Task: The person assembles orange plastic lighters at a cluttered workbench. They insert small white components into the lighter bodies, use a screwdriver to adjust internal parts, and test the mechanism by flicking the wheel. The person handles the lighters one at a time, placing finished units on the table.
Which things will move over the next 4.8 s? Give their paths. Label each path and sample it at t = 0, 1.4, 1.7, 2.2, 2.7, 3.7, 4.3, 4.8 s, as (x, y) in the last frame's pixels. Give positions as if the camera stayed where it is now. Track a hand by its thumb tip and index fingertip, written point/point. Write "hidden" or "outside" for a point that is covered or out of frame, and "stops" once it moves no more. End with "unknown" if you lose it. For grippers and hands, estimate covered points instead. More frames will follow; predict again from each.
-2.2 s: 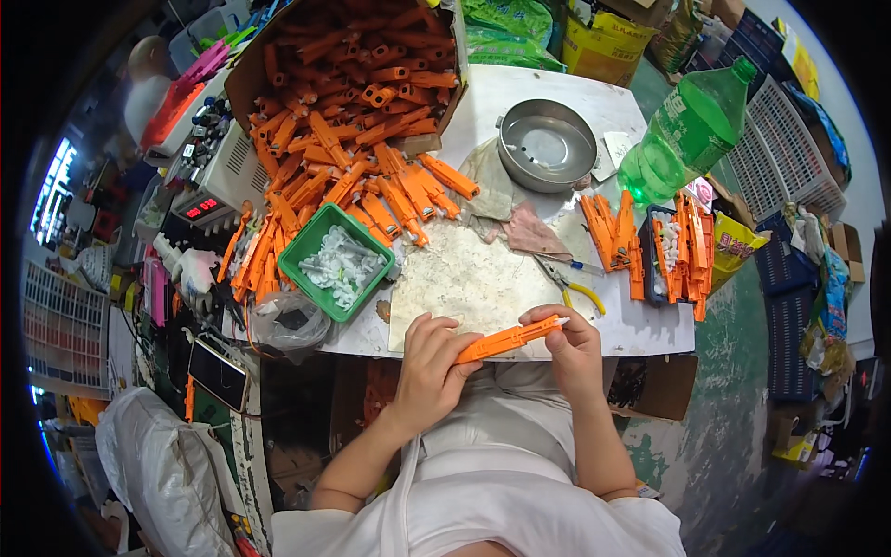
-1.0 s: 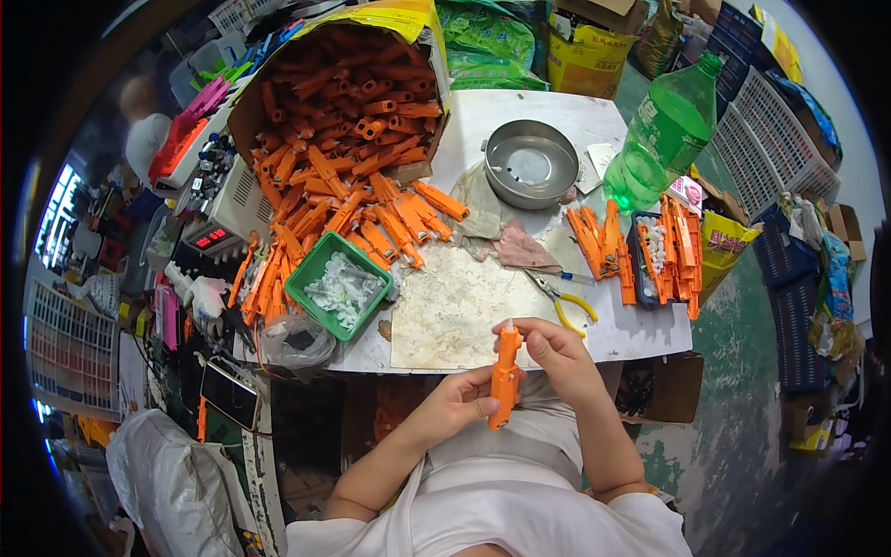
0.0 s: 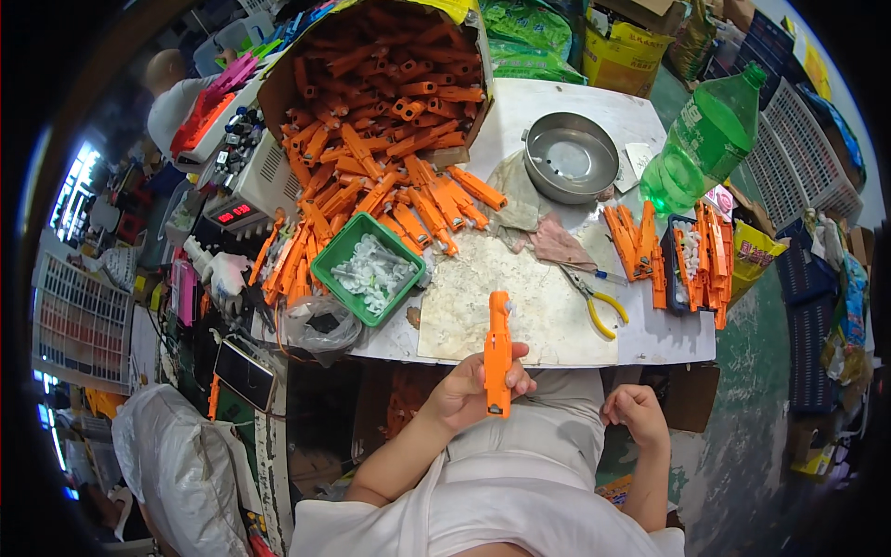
orange plastic lighter: (497, 354) (516, 329) (511, 318) (524, 295) (516, 304) (519, 311) (644, 225) (639, 222)
yellow test plug with wires: hidden (620, 419) (538, 375) hidden hidden hidden (607, 400) (607, 400)
left hand: (478, 372)/(528, 346) (517, 347)/(525, 309) (530, 340)/(512, 293) (532, 324)/(504, 279) (524, 321)/(504, 284) (523, 333)/(504, 284) (531, 333)/(523, 289) (535, 333)/(539, 305)
right hand: (617, 393)/(604, 403) (603, 408)/(609, 403) (513, 378)/(544, 362) (529, 341)/(547, 337) (516, 350)/(538, 349) (568, 364)/(581, 336) (622, 249)/(637, 231) (628, 251)/(637, 230)

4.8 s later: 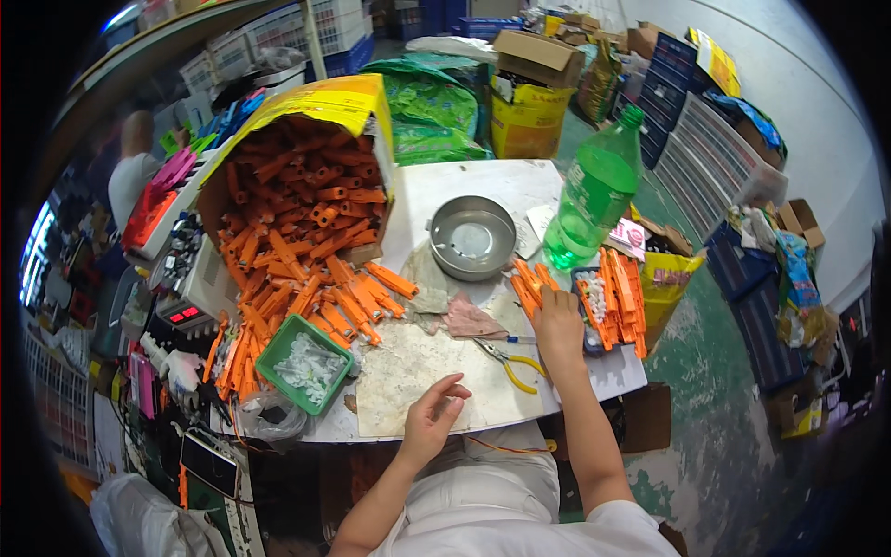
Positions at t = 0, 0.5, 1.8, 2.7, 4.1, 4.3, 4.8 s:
orange plastic lighter: hidden hidden (490, 379) (486, 387) (479, 388) stops
left hand: (461, 403)/(462, 378) (468, 403)/(472, 381) (461, 381)/(497, 367) (453, 384)/(492, 375) (453, 386)/(484, 374) (460, 391)/(482, 375) (479, 395)/(481, 358)
right hand: (541, 311)/(547, 291) (543, 325)/(550, 300) (490, 397)/(526, 368) (471, 423)/(510, 397) (473, 418)/(503, 395) (486, 417)/(511, 399) (495, 419)/(518, 396)

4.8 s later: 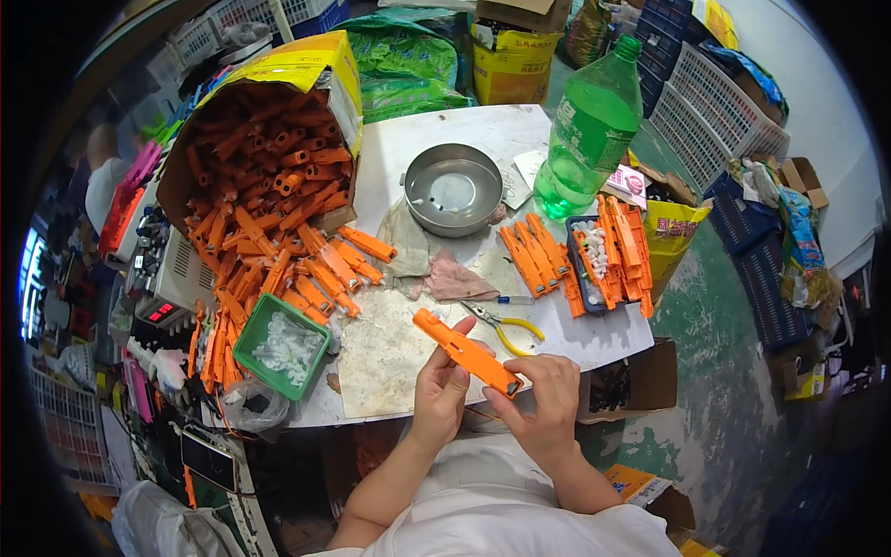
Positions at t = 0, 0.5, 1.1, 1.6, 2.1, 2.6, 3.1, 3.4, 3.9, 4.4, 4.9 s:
orange plastic lighter: (466, 354) (449, 344) (468, 344) (548, 239) hidden hidden hidden hidden hidden hidden hidden
orange plastic lighter: hidden hidden hidden hidden hidden (399, 353) (437, 376) (430, 385) (419, 381) (412, 386) (416, 373)
yellow test plug with wires: hidden hidden hidden (550, 414) (550, 414) (550, 414) (550, 414) (550, 414) (550, 414) (559, 405) (582, 405)
left hand: (467, 366)/(469, 323) (431, 348)/(449, 323) (470, 360)/(454, 319) (380, 350)/(364, 317) (287, 284)/(270, 270) (381, 348)/(380, 333) (419, 387)/(450, 385) (405, 381)/(445, 374) (397, 380)/(434, 380) (407, 410)/(448, 385) (425, 395)/(437, 366)
right hand: (488, 391)/(511, 365) (494, 378)/(517, 350) (491, 372)/(508, 340) (542, 275)/(558, 255) (511, 340)/(512, 323) (435, 400)/(446, 365) (437, 405)/(462, 390) (434, 413)/(460, 399) (575, 394)/(580, 383) (565, 378)/(568, 377) (597, 382)/(582, 386)

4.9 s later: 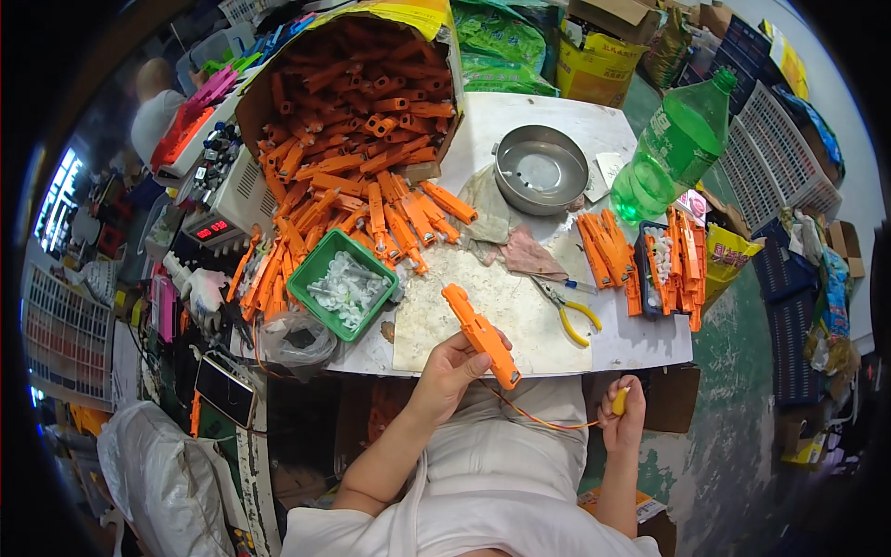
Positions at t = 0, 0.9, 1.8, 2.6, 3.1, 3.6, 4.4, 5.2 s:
orange plastic lighter: (480, 336) (483, 337) (496, 334) (506, 352) (488, 355) (492, 368) (491, 369) (495, 361)
yellow test plug with wires: (620, 402) (519, 391) (525, 386) (582, 407) stops
thin metal tool with blue handle: (568, 284) (568, 284) (568, 284) (570, 283) (552, 338) (545, 351) (542, 378) (533, 396)
left hand: (488, 358)/(500, 334) (499, 355)/(488, 331) (510, 353)/(498, 332) (513, 372)/(512, 340) (495, 377)/(493, 340) (495, 393)/(496, 345) (495, 395)/(497, 351) (498, 382)/(500, 341)
right hand: (635, 384)/(620, 386) (491, 381)/(512, 378) (501, 377)/(516, 376) (586, 305)/(591, 297) (556, 357)/(551, 339) (557, 366)/(549, 356) (555, 389)/(548, 377) (547, 404)/(539, 403)

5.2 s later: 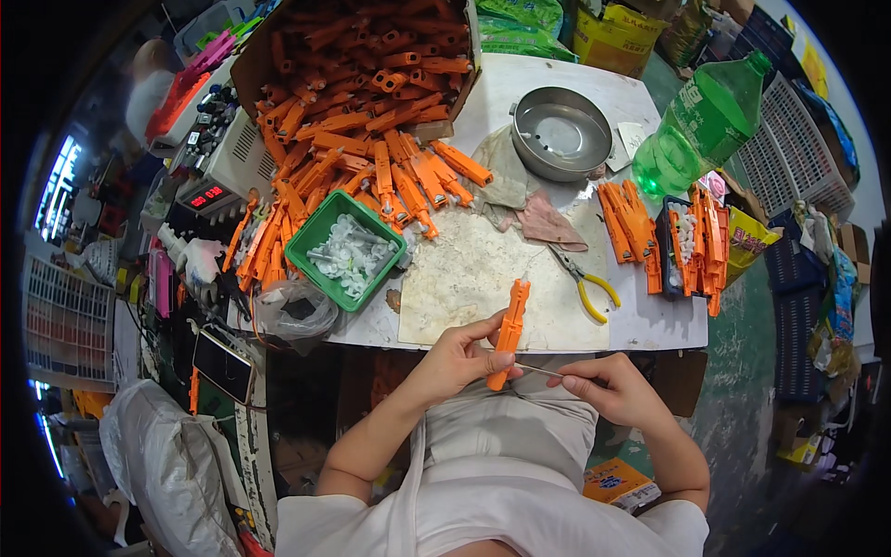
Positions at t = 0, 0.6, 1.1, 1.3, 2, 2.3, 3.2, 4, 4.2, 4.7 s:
orange plastic lighter: (510, 334) (510, 341) (594, 337) (597, 332) (598, 327) (589, 333) (581, 336) (573, 339) stops
thin metal tool with blue handle: (548, 373) (596, 343) hidden hidden hidden hidden hidden hidden hidden hidden
left hand: (513, 357)/(514, 312) (516, 364)/(522, 330) (318, 377)/(287, 355) (230, 391)/(209, 385) (211, 398)/(204, 384) (213, 395)/(205, 381) (211, 388)/(193, 385) (210, 397)/(202, 387) (210, 396)/(204, 384) (212, 389)/(199, 380)
right hand: (563, 383)/(554, 381) (589, 352)/(584, 323) (625, 309)/(615, 301) (633, 307)/(623, 300) (626, 314)/(624, 303) (622, 312)/(615, 303) (617, 314)/(611, 305) (611, 315)/(603, 307) stops

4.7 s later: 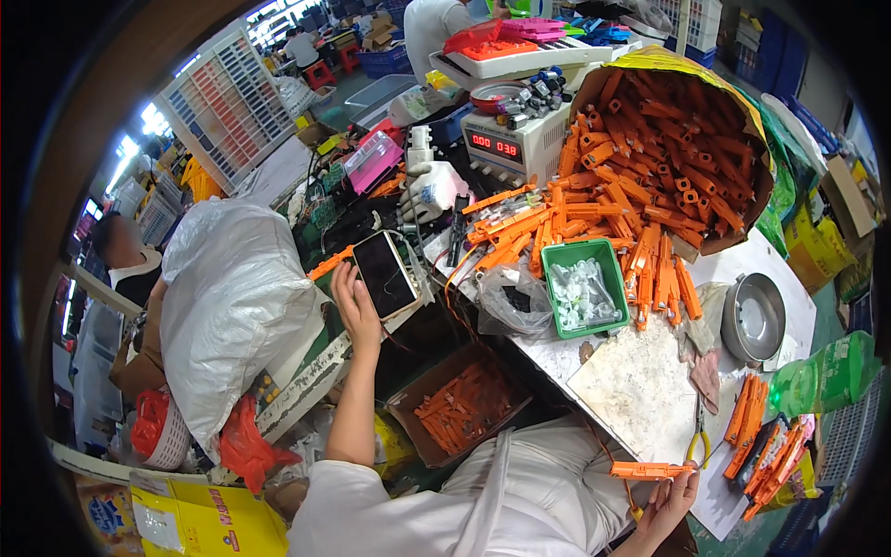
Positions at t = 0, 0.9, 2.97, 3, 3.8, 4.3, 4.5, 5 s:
orange plastic lighter: (651, 471) (647, 470) (608, 407) (607, 407) (605, 418) stops
left hand: (356, 282)/(347, 264) (352, 281)/(349, 267) (594, 412)/(613, 380) (592, 411)/(613, 382) (600, 434)/(620, 405) (602, 433)/(624, 403) (598, 433)/(630, 402) (605, 425)/(619, 404)
right hand: (689, 471)/(686, 462) (685, 467)/(682, 462) (642, 450)/(648, 440) (644, 452)/(651, 442) (650, 476)/(665, 453) (648, 479)/(662, 455) (645, 479)/(655, 457) (637, 471)/(653, 452)

